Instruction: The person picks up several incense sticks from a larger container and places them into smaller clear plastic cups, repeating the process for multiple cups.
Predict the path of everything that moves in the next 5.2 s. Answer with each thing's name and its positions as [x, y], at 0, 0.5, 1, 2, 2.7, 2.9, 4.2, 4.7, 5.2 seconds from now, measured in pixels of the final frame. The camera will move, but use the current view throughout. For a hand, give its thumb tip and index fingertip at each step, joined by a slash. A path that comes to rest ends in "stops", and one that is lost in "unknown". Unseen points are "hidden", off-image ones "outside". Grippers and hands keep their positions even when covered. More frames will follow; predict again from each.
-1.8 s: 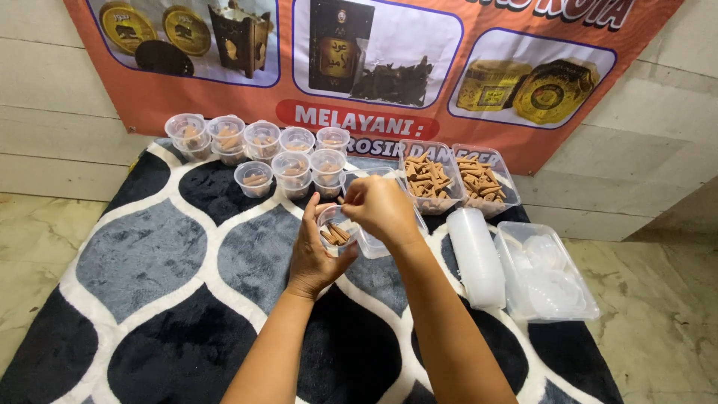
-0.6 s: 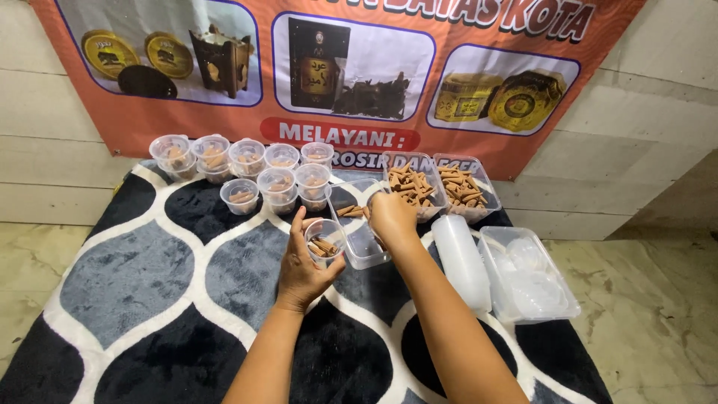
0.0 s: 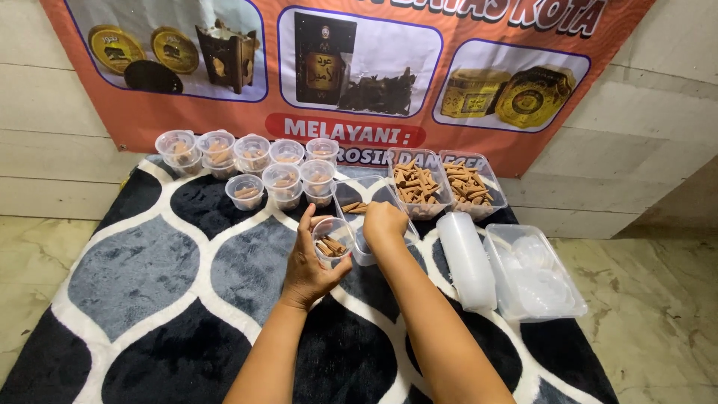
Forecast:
small clear plastic cup: [332, 242] [332, 247] [370, 264] [381, 271] [373, 267] [374, 266] [385, 272] [373, 271] [376, 256]
round clear plastic lid: hidden hidden hidden hidden hidden hidden [528, 246] [529, 248] [413, 255]
left hand: [347, 258]/[312, 205] [356, 262]/[318, 208] [386, 282]/[362, 223] [388, 292]/[375, 230] [382, 285]/[363, 224] [382, 285]/[363, 224] [403, 296]/[371, 227] [404, 290]/[377, 249] [394, 277]/[370, 229]
right hand: [378, 219]/[376, 222] [344, 247]/[345, 244] [387, 276]/[385, 279] [506, 262]/[507, 259] [520, 264]/[528, 260] [513, 267]/[518, 264] [509, 257]/[516, 221] [538, 245]/[533, 228] [424, 242]/[427, 234]

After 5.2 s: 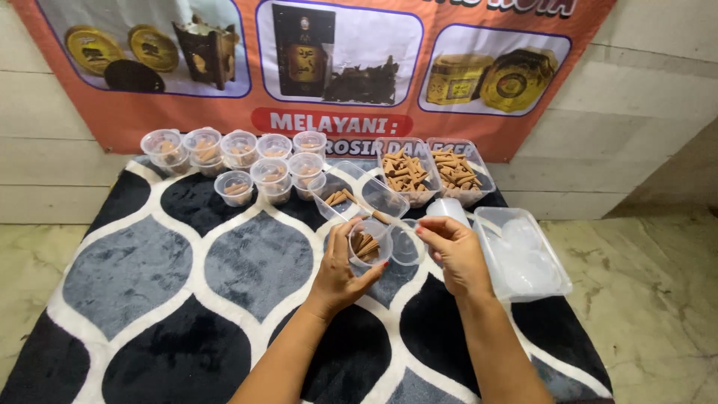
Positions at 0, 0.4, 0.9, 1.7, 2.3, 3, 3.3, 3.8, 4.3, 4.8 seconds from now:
small clear plastic cup: [368, 245] [342, 233] [343, 236] [344, 235] [338, 233] [335, 232] [332, 234] [335, 234] [328, 237] [313, 242]
round clear plastic lid: [405, 242] [350, 217] [346, 229] [345, 228] [337, 226] [334, 226] [332, 227] [336, 226] [329, 233] [312, 235]
left hand: [386, 264]/[361, 218] [363, 245]/[331, 210] [362, 251]/[332, 211] [358, 255]/[336, 212] [319, 228]/[334, 211] [312, 229]/[324, 217] [306, 225]/[325, 218] [316, 220]/[327, 220] [310, 219]/[321, 227] [298, 221]/[315, 230]
right hand: [416, 228]/[418, 221] [357, 202]/[358, 197] [356, 216]/[356, 210] [360, 214]/[359, 214] [355, 215]/[355, 219] [352, 217]/[354, 221] [349, 218]/[351, 225] [351, 217]/[353, 221] [346, 220]/[346, 223] [322, 239]/[316, 239]

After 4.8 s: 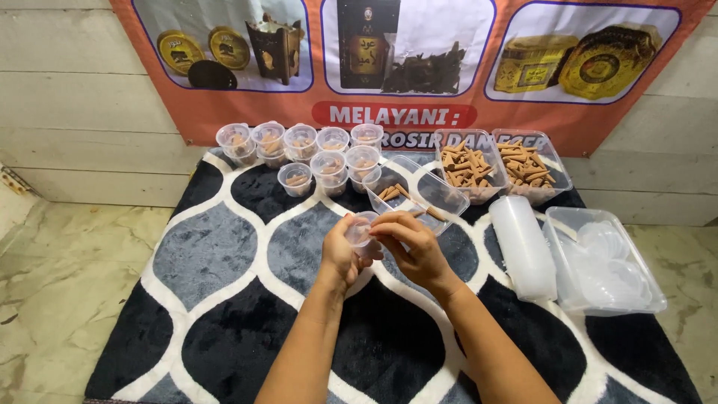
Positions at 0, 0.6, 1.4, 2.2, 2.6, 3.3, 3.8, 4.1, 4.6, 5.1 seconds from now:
small clear plastic cup: [363, 236] [360, 247] [364, 245] [401, 221] [400, 222] [400, 222] [391, 217] [389, 218] [390, 211] [349, 200]
round clear plastic lid: [362, 229] [359, 237] [363, 236] [400, 211] [399, 212] [400, 211] [391, 207] [389, 207] [390, 201] [349, 193]
left hand: [349, 213]/[366, 223] [347, 223]/[358, 235] [355, 214]/[362, 227] [399, 243]/[388, 203] [403, 241]/[390, 204] [400, 238]/[385, 197] [394, 230]/[378, 198] [392, 231]/[374, 199] [395, 236]/[377, 198] [363, 217]/[333, 195]
right hand: [373, 233]/[367, 233] [364, 259]/[358, 242] [371, 258]/[352, 242] [398, 239]/[404, 205] [399, 241]/[405, 204] [399, 239]/[406, 204] [398, 234]/[408, 197] [398, 229]/[408, 201] [399, 218]/[400, 208] [389, 228]/[396, 206]

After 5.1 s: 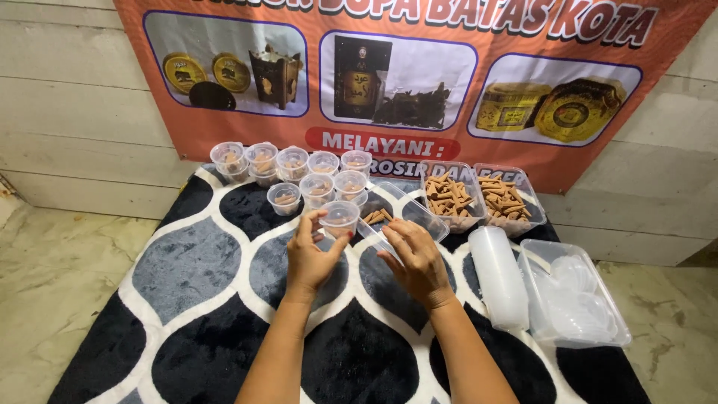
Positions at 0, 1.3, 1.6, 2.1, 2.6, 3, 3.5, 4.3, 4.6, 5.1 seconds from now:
small clear plastic cup: [339, 220] [276, 186] stops
round clear plastic lid: [339, 213] [276, 179] stops
small clear plastic cup: hidden hidden hidden hidden hidden hidden [501, 322] [488, 336] [460, 334] [392, 289]
left hand: [351, 237]/[324, 215] [287, 204]/[255, 187] [288, 201]/[257, 189] [325, 232]/[299, 218] [332, 234]/[319, 216] [331, 234]/[320, 217] [331, 234]/[322, 217] [346, 234]/[340, 218] [380, 260]/[364, 273] [398, 317]/[392, 285]
right hand: [376, 250]/[383, 228] [416, 267]/[427, 254] [481, 318]/[509, 313] [490, 316]/[518, 300] [484, 319]/[509, 297] [484, 319]/[508, 294] [483, 324]/[506, 301] [478, 339]/[506, 326] [446, 345]/[473, 313] [401, 319]/[401, 287]

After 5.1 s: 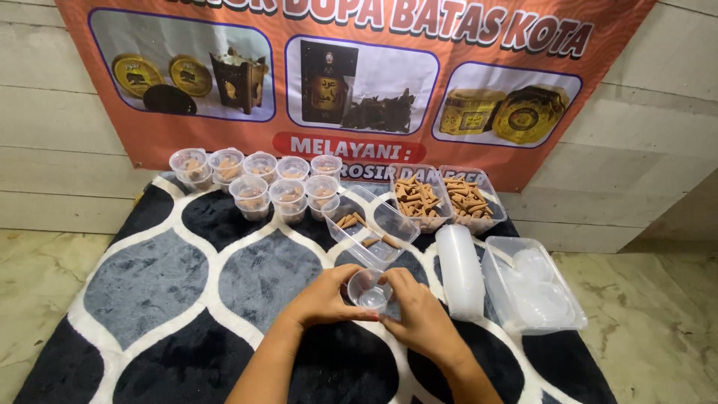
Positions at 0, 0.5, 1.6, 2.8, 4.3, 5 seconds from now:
small clear plastic cup: [369, 291] [365, 289] [353, 277] [360, 277] [353, 269] [338, 272]
brown incense cone: [370, 240] [365, 242] hidden [356, 280] hidden hidden
brown incense cone: [392, 241] hidden hidden hidden [362, 243] hidden
left hand: [376, 318]/[368, 287] [369, 315]/[360, 283] [371, 301]/[356, 272] [369, 300]/[356, 270] [363, 296]/[352, 262] [362, 291]/[346, 269]
right hand: [379, 319]/[378, 288] [368, 242]/[364, 240] [361, 274]/[361, 267] [385, 235]/[383, 241] [356, 238]/[353, 236] [341, 265]/[344, 268]

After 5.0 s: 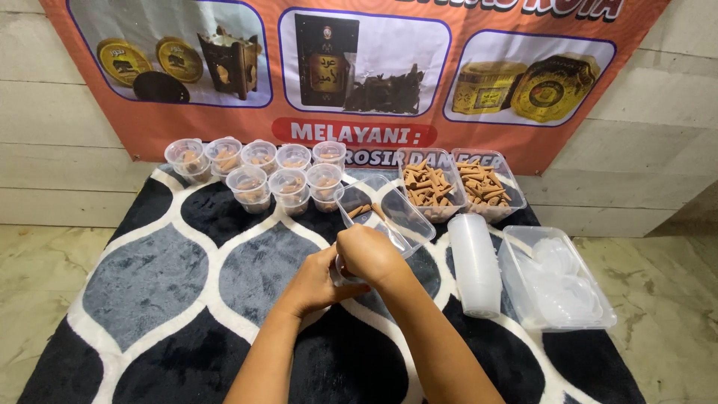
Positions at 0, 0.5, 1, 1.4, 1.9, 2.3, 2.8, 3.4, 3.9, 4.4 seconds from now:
small clear plastic cup: [341, 269] [354, 266] [355, 266] [357, 267] [356, 265] [352, 266] [343, 268] [338, 269] [355, 263] [329, 243]
brown incense cone: [355, 212] [355, 212] [360, 212] [364, 212] [369, 212] [353, 247] hidden hidden hidden hidden
left hand: [367, 290]/[350, 266] [365, 289]/[354, 260] [369, 292]/[352, 261] [369, 294]/[352, 261] [367, 291]/[351, 259] [366, 291]/[354, 261] [370, 288]/[348, 266] [369, 289]/[349, 267] [366, 289]/[352, 258] [349, 262]/[325, 233]
right hand: [345, 261]/[348, 263] [354, 250]/[351, 251] [373, 232]/[353, 222] [367, 227]/[351, 212] [372, 219]/[373, 217] [354, 255]/[356, 251] [352, 271]/[351, 267] [351, 266]/[352, 268] [387, 225]/[382, 222] [370, 240]/[371, 244]

